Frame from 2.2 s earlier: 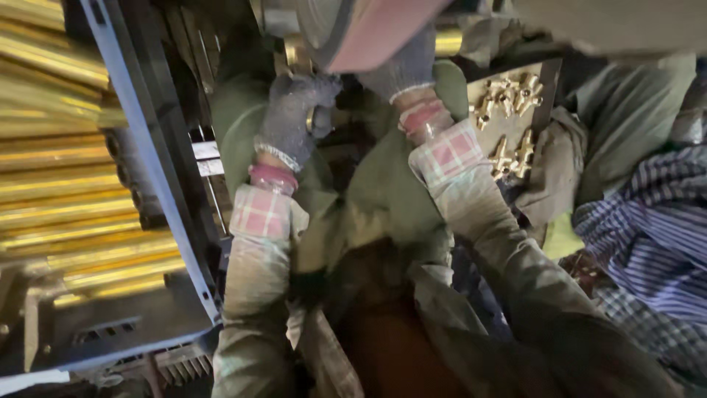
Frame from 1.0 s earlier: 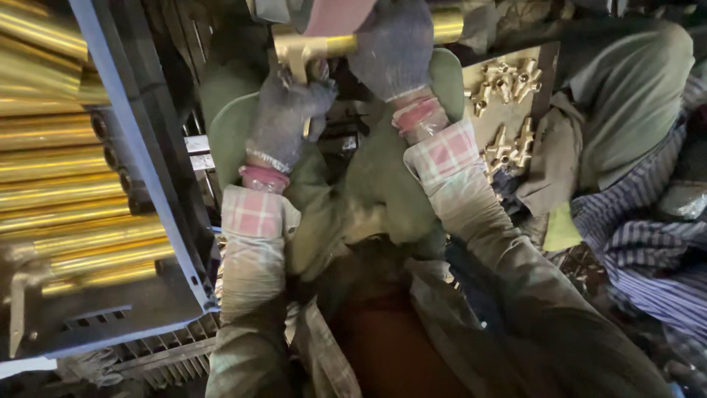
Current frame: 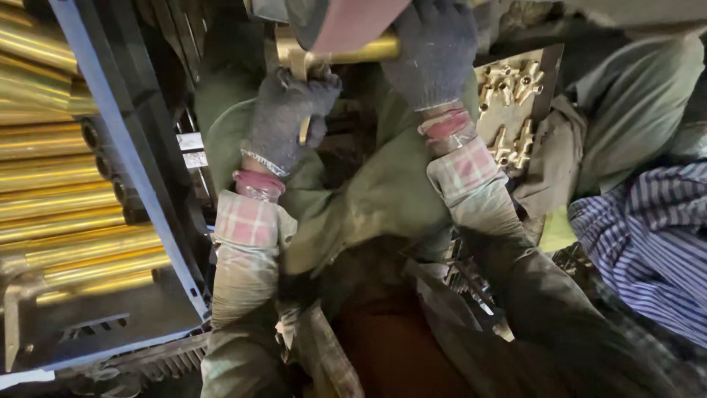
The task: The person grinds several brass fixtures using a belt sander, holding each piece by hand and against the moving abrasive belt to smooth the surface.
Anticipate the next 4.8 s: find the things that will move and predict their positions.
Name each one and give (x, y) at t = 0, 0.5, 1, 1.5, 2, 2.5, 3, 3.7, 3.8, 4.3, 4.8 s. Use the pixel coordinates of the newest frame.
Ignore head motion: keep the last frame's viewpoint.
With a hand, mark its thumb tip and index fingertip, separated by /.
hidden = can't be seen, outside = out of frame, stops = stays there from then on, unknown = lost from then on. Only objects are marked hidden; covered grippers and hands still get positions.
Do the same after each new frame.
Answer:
brass faucet body with spout: (370, 44) (411, 183) (459, 188) (368, 174) (283, 62) (396, 139) (416, 66) (395, 95) (397, 115) (383, 155) (299, 72)
blue plastic crate of brass tubes: (83, 193) (83, 193) (83, 193) (83, 193) (83, 193) (83, 193) (33, 204) (41, 213) (39, 221) (84, 186) (84, 186)
left hand: (319, 87)/(323, 79) (354, 169)/(368, 126) (422, 257)/(398, 216) (314, 212)/(319, 164) (280, 81)/(258, 22) (165, 134)/(76, 155) (157, 150)/(103, 146) (151, 158)/(102, 152) (154, 157)/(115, 165) (351, 193)/(330, 147) (286, 93)/(268, 38)
right hand: (389, 37)/(397, 15) (401, 201)/(373, 172) (444, 219)/(433, 158) (392, 167)/(423, 117) (339, 114)/(339, 109) (463, 172)/(452, 143) (480, 136)/(460, 115) (454, 138)/(443, 110) (444, 173)/(444, 118) (426, 196)/(421, 144) (351, 103)/(355, 76)

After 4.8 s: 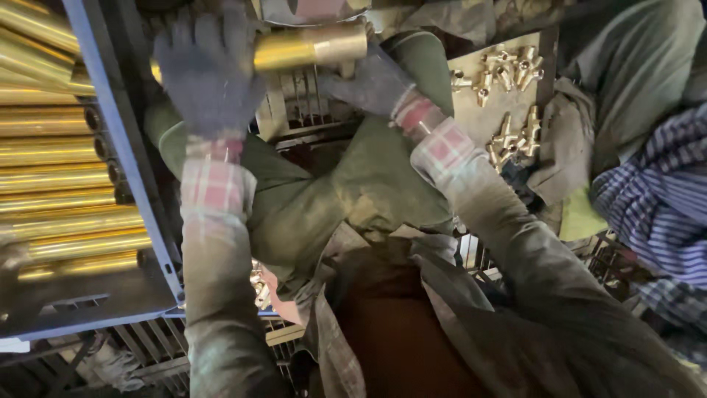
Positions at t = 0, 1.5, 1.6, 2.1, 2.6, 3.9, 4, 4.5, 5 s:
brass faucet body with spout: (268, 53) (250, 40) (253, 42) (245, 41) (255, 45) (241, 35) (240, 37) (244, 44) (213, 32)
left hand: (258, 75)/(230, 14) (252, 47)/outside (256, 43)/outside (246, 28)/outside (259, 41)/(249, 2) (257, 35)/outside (252, 33)/outside (264, 45)/outside (241, 17)/outside
right hand: (324, 83)/(327, 59) (328, 95)/(324, 78) (335, 80)/(330, 69) (316, 105)/(318, 85) (328, 78)/(327, 79) (315, 99)/(306, 65) (311, 110)/(312, 77) (322, 74)/(319, 78) (299, 89)/(296, 57)

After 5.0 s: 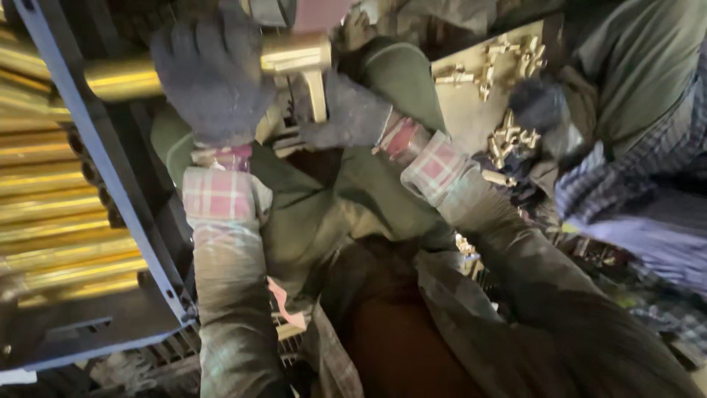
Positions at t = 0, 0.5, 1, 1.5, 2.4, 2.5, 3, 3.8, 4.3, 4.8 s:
brass faucet body with spout: (215, 66) (229, 73) (276, 148) (396, 204) (327, 121) (327, 118) (328, 109) (325, 111) (322, 101) (362, 174)
left hand: (242, 50)/(229, 14) (255, 68)/(245, 28) (302, 131)/(267, 74) (312, 149)/(290, 130) (259, 62)/(248, 23) (270, 67)/(250, 16) (270, 52)/(255, 17) (264, 63)/(249, 18) (277, 58)/(252, 14) (301, 151)/(268, 108)
right hand: (301, 116)/(297, 84) (312, 94)/(316, 107) (340, 125)/(361, 77) (399, 227)/(394, 232) (328, 123)/(318, 139) (333, 120)/(320, 131) (334, 102)/(297, 110) (330, 98)/(295, 109) (320, 88)/(303, 105) (373, 246)/(358, 187)

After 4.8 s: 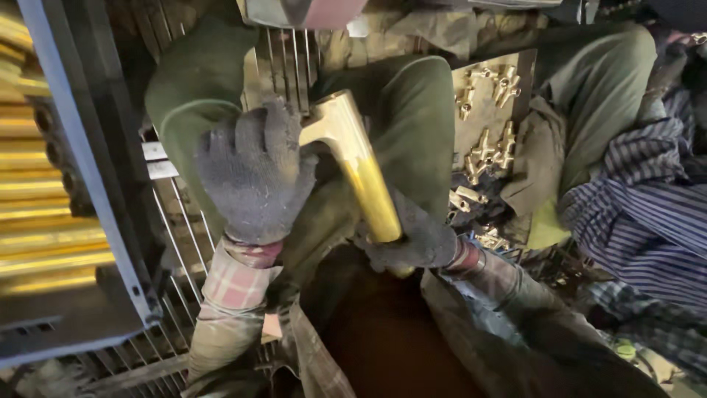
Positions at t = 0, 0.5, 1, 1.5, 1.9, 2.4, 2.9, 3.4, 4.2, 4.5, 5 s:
brass faucet body with spout: (367, 179) (373, 179) (340, 107) (339, 95) (338, 94) (335, 100) (331, 95) (335, 94) (351, 141) (390, 210) (394, 233)
left hand: (302, 148)/(275, 99) (292, 125)/(275, 82) (287, 40)/outside (284, 40)/outside (290, 47)/outside (292, 37)/(258, 12) (297, 38)/(277, 30) (308, 38)/(288, 48) (315, 90)/(295, 80) (330, 153)/(320, 130) (332, 235)/(270, 178)
right hand: (369, 254)/(356, 190) (383, 260)/(362, 189) (365, 125)/(339, 125) (366, 112)/(328, 108) (356, 108)/(336, 106) (355, 138)/(337, 135) (346, 194)/(326, 141) (348, 187)/(316, 125) (369, 205)/(357, 151) (390, 264)/(368, 215) (416, 298)/(398, 255)

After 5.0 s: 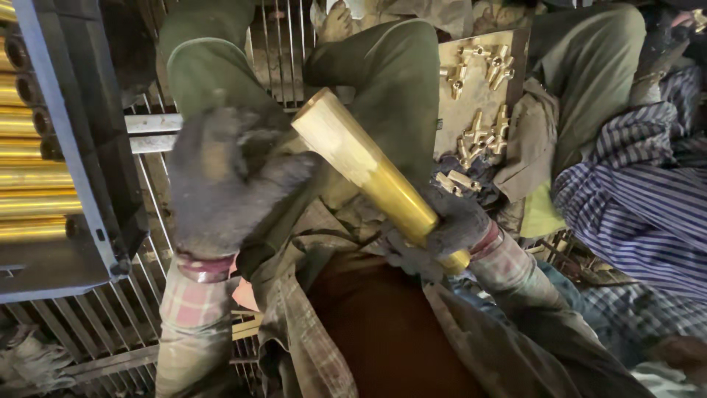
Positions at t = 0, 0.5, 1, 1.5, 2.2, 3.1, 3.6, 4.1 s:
brass faucet body with spout: (378, 179) (370, 144) (348, 147) (332, 61) (334, 50) (327, 43) (331, 38) (335, 57)
left hand: (310, 160)/(250, 107) (228, 149)/(208, 128) (276, 98)/(270, 67) (309, 24)/outside (299, 33)/outside (277, 0)/outside outside (272, 5)/outside
right hand: (399, 243)/(382, 203) (413, 208)/(380, 199) (374, 231)/(361, 181) (326, 109)/(329, 107) (342, 88)/(313, 63) (311, 41)/(308, 61) (323, 31)/(317, 59) (331, 33)/(302, 45)

